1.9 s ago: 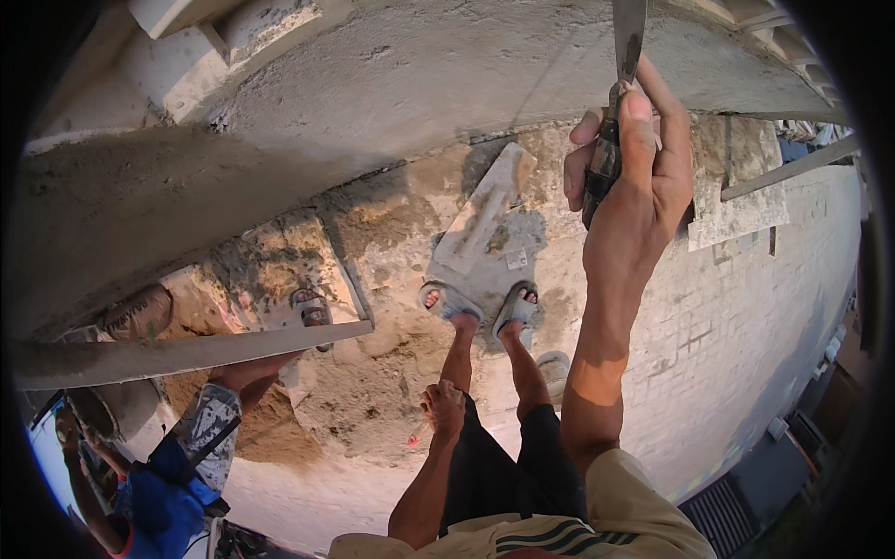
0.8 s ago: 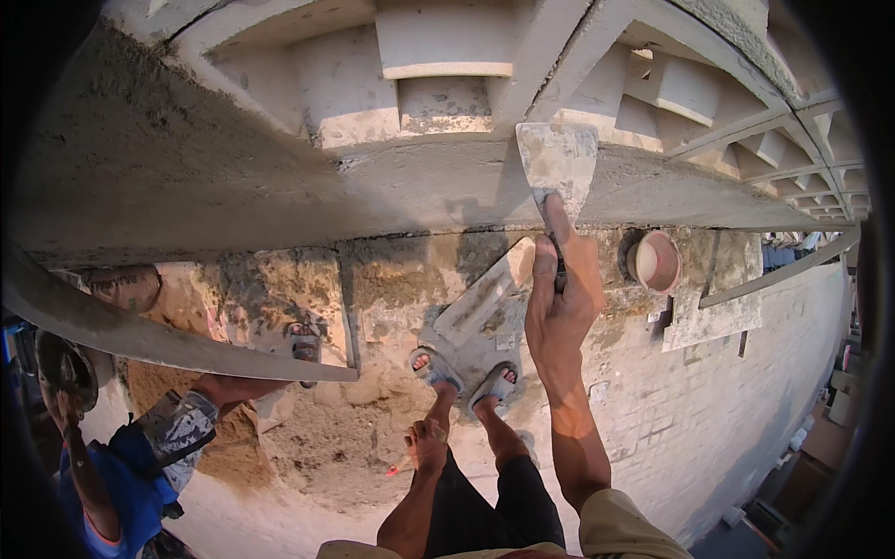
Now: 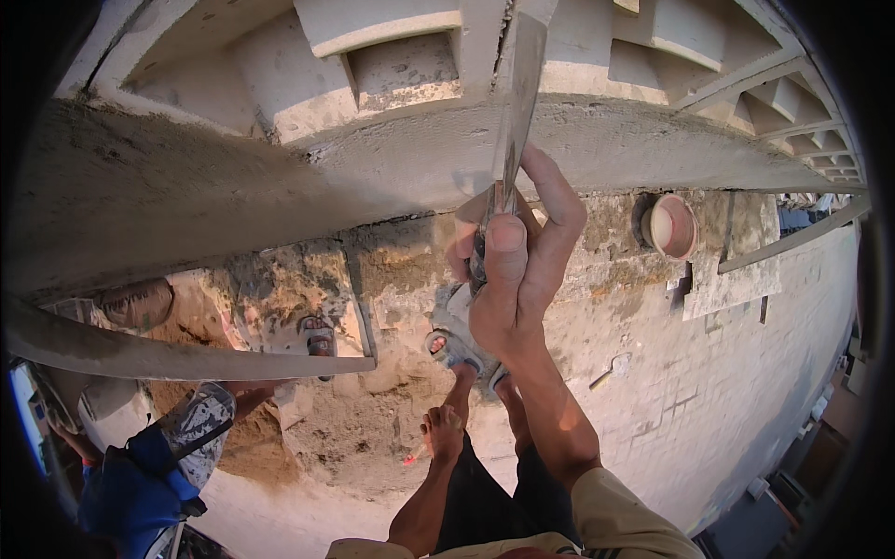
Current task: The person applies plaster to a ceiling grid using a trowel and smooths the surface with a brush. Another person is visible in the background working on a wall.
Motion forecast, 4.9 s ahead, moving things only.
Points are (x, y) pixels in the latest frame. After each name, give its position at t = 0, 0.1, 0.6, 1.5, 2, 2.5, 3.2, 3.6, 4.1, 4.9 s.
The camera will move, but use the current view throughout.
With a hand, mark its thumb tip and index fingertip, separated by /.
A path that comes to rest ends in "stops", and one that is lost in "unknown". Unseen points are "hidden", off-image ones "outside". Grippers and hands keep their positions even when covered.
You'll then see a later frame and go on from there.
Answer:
metal putty knife with dark handle: (509, 161) (492, 202) (523, 189) (472, 239) (480, 451) (481, 492) (737, 494) (453, 421) (390, 503) (412, 452)
paintbrush with red-tipped handle: (422, 449) (422, 450) (423, 451) (427, 446) (441, 456) (503, 463) (796, 467) (704, 329) (657, 241) (769, 292)
left hand: (458, 424)/(450, 408) (458, 423)/(451, 410) (458, 427)/(451, 412) (461, 420)/(452, 404) (454, 410)/(471, 406) (456, 452)/(506, 435) (747, 485)/(784, 456) (470, 408)/(474, 413) (395, 493)/(400, 502) (416, 447)/(422, 453)
right hand: (504, 231)/(515, 156) (493, 235)/(497, 185) (527, 239)/(517, 171) (487, 279)/(481, 229) (489, 461)/(496, 428) (511, 551)/(524, 518) (793, 482)/(798, 448) (703, 321)/(706, 311) (652, 239)/(654, 233) (767, 292)/(766, 293)

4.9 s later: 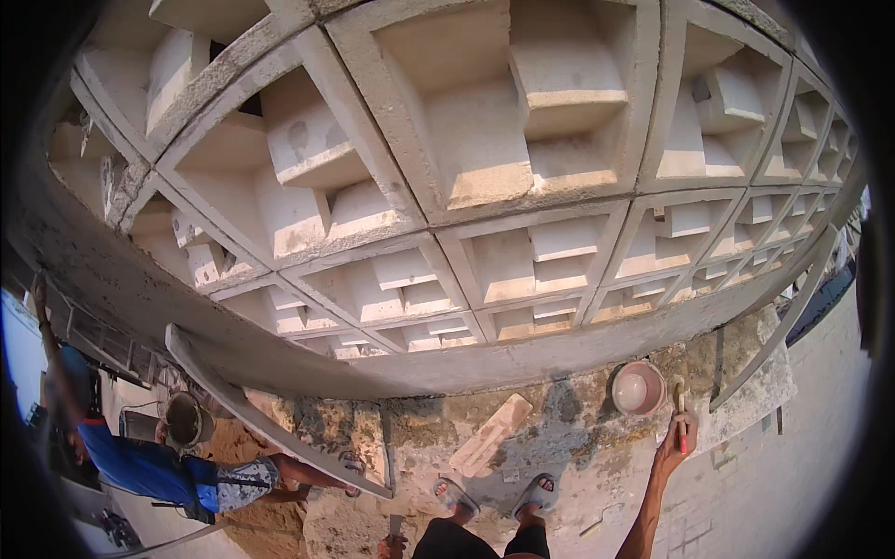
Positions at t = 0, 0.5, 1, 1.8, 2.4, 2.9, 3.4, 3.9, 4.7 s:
metal putty knife with dark handle: (396, 535) (399, 495) (389, 508) (377, 491) (377, 492) (372, 504) (369, 492) (375, 499) (376, 499)
paintbrush with red-tipped handle: (681, 414) hidden hidden hidden hidden hidden outside hidden hidden
left hand: (399, 531)/(404, 539) (401, 494)/(412, 497) (389, 504)/(399, 510) (382, 482)/(391, 490) (383, 481)/(392, 488) (375, 497)/(383, 503) (375, 486)/(383, 489) (380, 493)/(389, 500) (381, 495)/(388, 499)

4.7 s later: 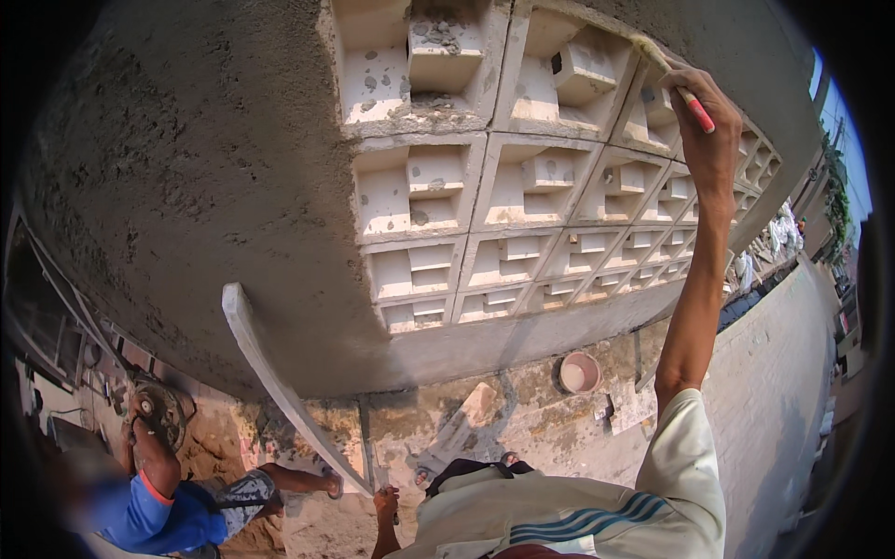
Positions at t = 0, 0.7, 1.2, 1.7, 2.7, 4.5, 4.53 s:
metal putty knife with dark handle: (385, 489) (388, 484) (388, 491) (382, 489) (377, 488) (407, 492) (406, 490)
paintbrush with red-tipped handle: (673, 78) (580, 110) (596, 65) (555, 116) (570, 162) (639, 105) (634, 95)
left hand: (389, 484)/(396, 488) (393, 478)/(402, 483) (393, 486)/(400, 492) (387, 483)/(394, 488) (380, 481)/(389, 486) (411, 485)/(420, 488) (409, 484)/(418, 487)
right hand: (673, 86)/(669, 75) (564, 110)/(558, 95) (569, 65)/(563, 50) (544, 125)/(535, 107) (573, 167)/(568, 165) (640, 122)/(645, 120) (634, 109)/(638, 106)

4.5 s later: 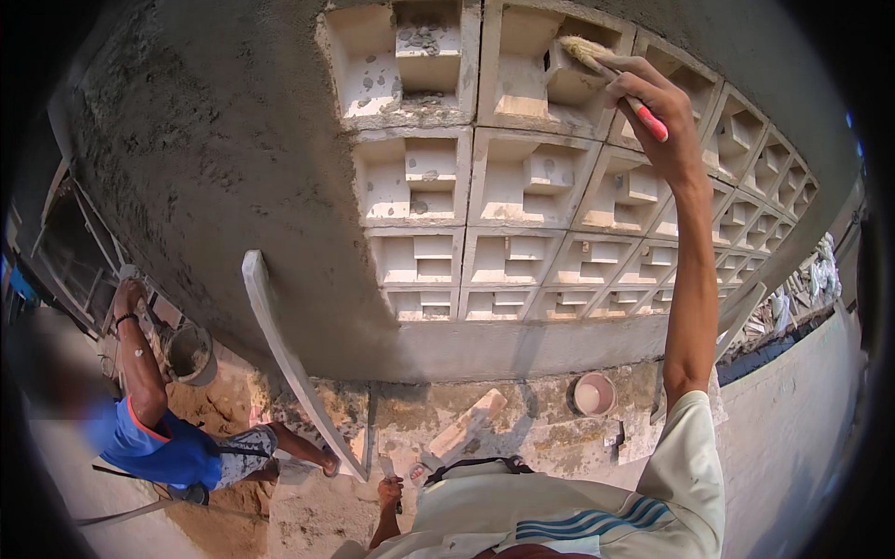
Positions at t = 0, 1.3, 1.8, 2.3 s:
metal putty knife with dark handle: (390, 478) (398, 485) (392, 487) (370, 515)
paintbrush with red-tipped handle: (615, 82) (605, 103) (686, 150) (621, 404)
left hand: (395, 473)/(403, 478) (400, 480)/(408, 484) (396, 479)/(404, 485) (380, 509)/(383, 519)
right hand: (619, 98)/(618, 92) (611, 121)/(612, 116) (674, 157)/(684, 144) (620, 396)/(621, 394)

